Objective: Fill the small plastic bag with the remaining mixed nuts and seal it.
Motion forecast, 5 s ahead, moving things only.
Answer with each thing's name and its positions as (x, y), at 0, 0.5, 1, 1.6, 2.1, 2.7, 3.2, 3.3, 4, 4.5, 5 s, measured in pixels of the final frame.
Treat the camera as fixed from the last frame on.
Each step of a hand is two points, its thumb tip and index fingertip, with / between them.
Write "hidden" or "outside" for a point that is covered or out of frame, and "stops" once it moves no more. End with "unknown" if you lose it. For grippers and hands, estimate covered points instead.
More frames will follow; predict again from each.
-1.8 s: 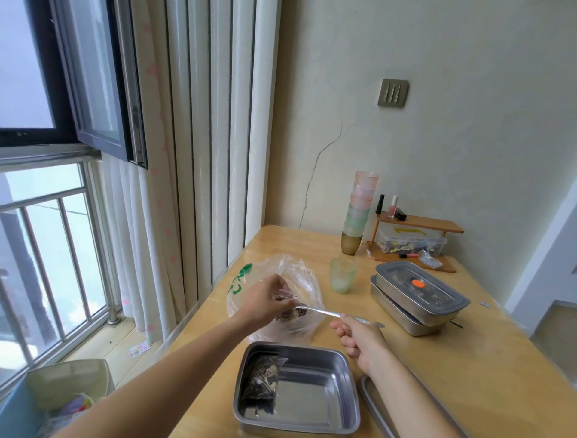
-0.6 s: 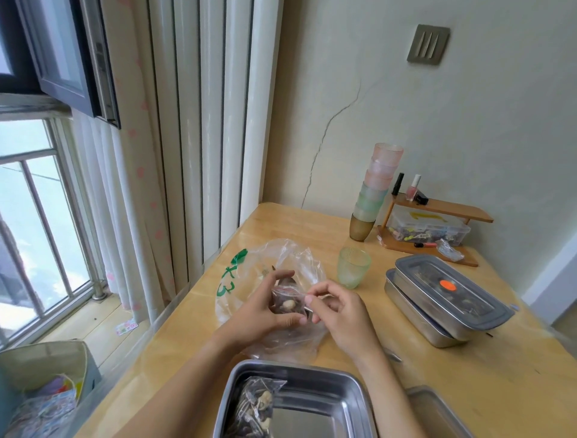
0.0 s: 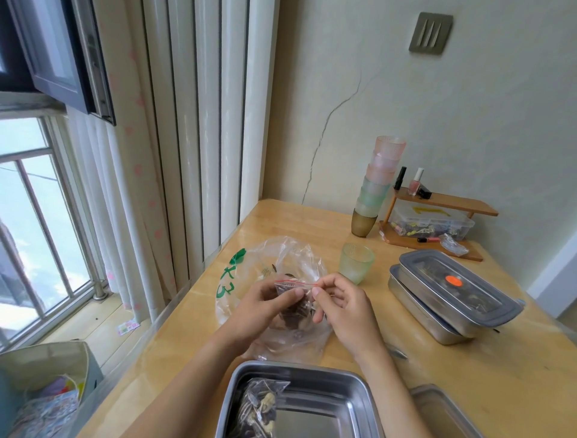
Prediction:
left hand: (300, 290)/(308, 289) (297, 286)/(303, 299) (300, 290)/(304, 293) (302, 288)/(305, 293) (300, 292)/(301, 297) (293, 282)/(294, 289) (301, 288)/(302, 292) (300, 289)/(302, 294) (301, 289)/(302, 294) (301, 298)/(302, 303) (298, 286)/(300, 291)

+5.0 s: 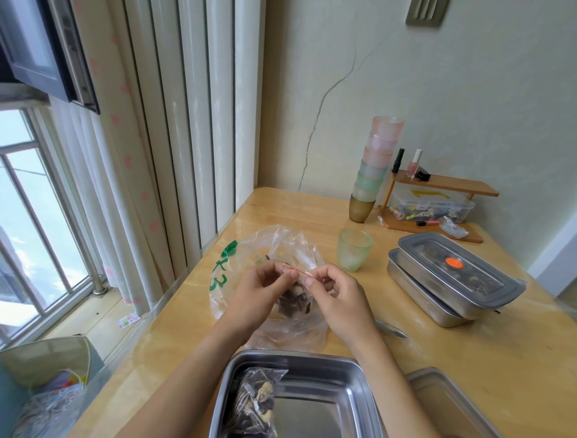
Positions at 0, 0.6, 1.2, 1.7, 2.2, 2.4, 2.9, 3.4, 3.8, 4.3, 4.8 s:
small zip bag full of nuts: (294, 295) (293, 295) (300, 294) (298, 291) (305, 403) (299, 401) (282, 390) (285, 395) (291, 392) stops
left hand: (294, 273)/(297, 279) (300, 279)/(302, 280) (305, 292)/(301, 268) (298, 276)/(300, 275) (297, 347)/(295, 360) (289, 351)/(301, 349) (276, 356)/(303, 358) (279, 350)/(300, 355) (272, 286)/(286, 293) (267, 294)/(266, 310) (265, 293)/(267, 307)
right hand: (304, 279)/(309, 286) (306, 279)/(305, 283) (316, 275)/(305, 273) (304, 287)/(298, 274) (313, 389)/(309, 385) (313, 389)/(322, 368) (293, 386)/(298, 378) (400, 337)/(399, 352) (379, 265)/(373, 272) (364, 257)/(353, 262) (368, 230)/(366, 246)

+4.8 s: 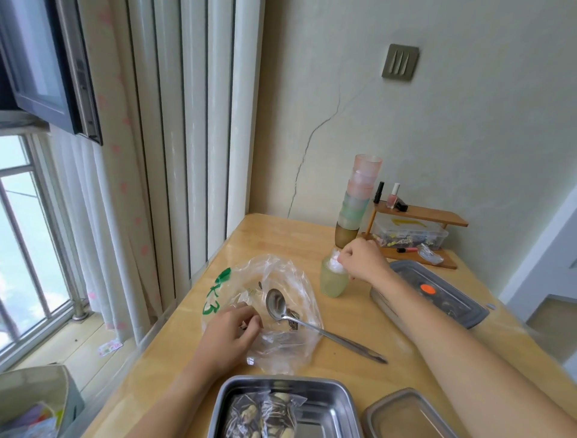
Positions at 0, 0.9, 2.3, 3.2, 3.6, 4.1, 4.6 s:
small clear zip bag: (336, 262) (268, 319) (260, 298) (274, 310) (278, 314) stops
small clear zip bag: hidden (280, 311) (332, 266) (335, 273) stops
left hand: (256, 318)/(258, 332) (265, 313)/(269, 303) (257, 297)/(256, 305) (256, 292)/(265, 299) (256, 308)/(257, 309) (259, 304)/(261, 312) (265, 303)/(263, 312)
right hand: (352, 258)/(349, 273) (289, 306)/(285, 306) (346, 277)/(332, 272) (293, 304)/(288, 306) (289, 302)/(292, 299) (282, 301)/(283, 306) (282, 303)/(284, 303)

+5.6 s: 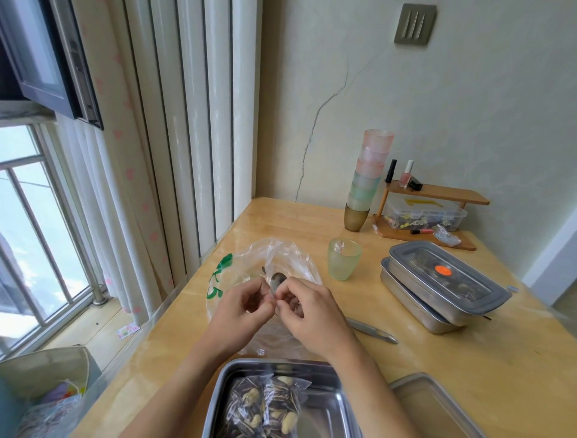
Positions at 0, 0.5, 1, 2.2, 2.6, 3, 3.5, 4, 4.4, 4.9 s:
long metal spoon: (355, 324) (355, 324) (355, 324) (355, 324) (355, 324) (355, 324) (323, 312) (325, 309) (315, 290) (328, 289)
small clear zip bag: (274, 302) (281, 304) (283, 295) (273, 289) (281, 295) (266, 293) (242, 289) (227, 282) (238, 275) (258, 248)
left hand: (274, 302)/(268, 309) (273, 311)/(263, 315) (292, 321)/(286, 271) (275, 304)/(267, 270) (266, 293)/(266, 265) (287, 310)/(280, 287) (258, 290)/(246, 283) (243, 279)/(240, 283) (249, 272)/(238, 296) (261, 254)/(247, 266)
right hand: (281, 302)/(283, 305) (295, 301)/(300, 299) (295, 289)/(299, 285) (292, 280)/(288, 281) (289, 284)/(279, 286) (273, 294)/(263, 286) (353, 317)/(357, 306) (352, 312)/(354, 303) (339, 258)/(340, 260) (343, 268)/(337, 278)

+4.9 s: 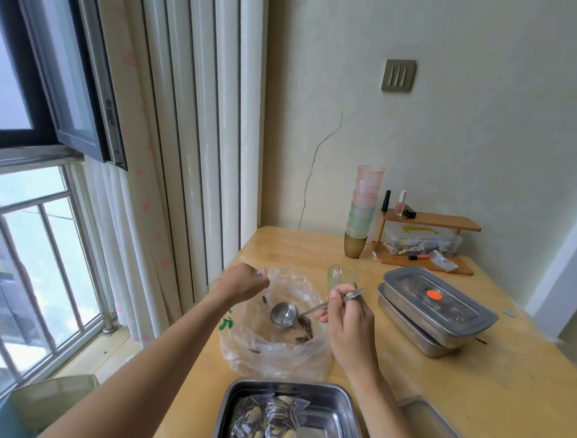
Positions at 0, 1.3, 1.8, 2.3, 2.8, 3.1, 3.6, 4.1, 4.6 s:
long metal spoon: (316, 309) (324, 314) (329, 314) (329, 317) (327, 319) (325, 321) (325, 320) (334, 319) (351, 320)
small clear zip bag: (261, 275) (269, 287) (261, 308) (232, 303) (233, 307) (230, 331) (238, 326) (253, 307) (237, 302)
left hand: (265, 280)/(251, 292) (282, 284)/(271, 299) (269, 316)/(270, 304) (245, 323)/(222, 306) (243, 306)/(234, 319) (239, 338)/(243, 340) (248, 331)/(248, 334) (259, 310)/(261, 308) (241, 322)/(230, 305)
right hand: (337, 293)/(332, 302) (333, 293)/(333, 302) (349, 293)/(337, 299) (354, 296)/(341, 303) (351, 297)/(338, 308) (348, 301)/(337, 311) (348, 303)/(338, 312) (355, 299)/(343, 307) (367, 295)/(357, 301)

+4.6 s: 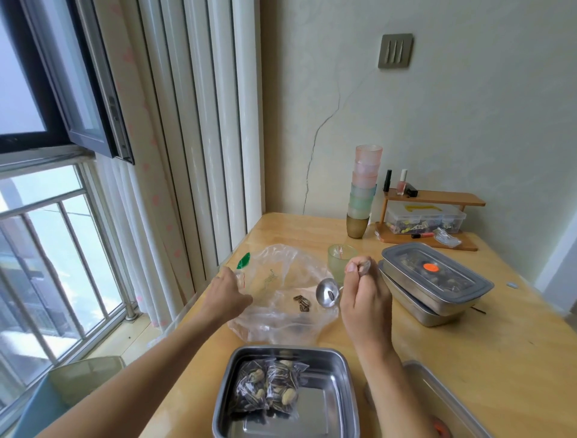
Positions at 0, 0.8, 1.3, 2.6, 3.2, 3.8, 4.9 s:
long metal spoon: (339, 286) (332, 287) (325, 280) (325, 290) (329, 285) (326, 285) (276, 254)
small clear zip bag: (241, 281) (261, 253) (282, 309) (251, 282) (270, 287) (273, 295) (270, 288)
large clear plastic bag with green print: (281, 296) (289, 288) (281, 286) (266, 288) (268, 291) (270, 299) (267, 302)
left hand: (246, 299)/(235, 284) (264, 253)/(252, 242) (282, 318)/(285, 302) (252, 290)/(250, 285) (273, 300)/(265, 288) (286, 313)/(274, 292) (286, 275)/(273, 270)
right hand: (359, 266)/(351, 273) (349, 266)/(341, 275) (337, 269)/(332, 276) (359, 273)/(345, 283) (362, 265)/(349, 276) (357, 259)/(344, 274) (283, 251)/(284, 253)

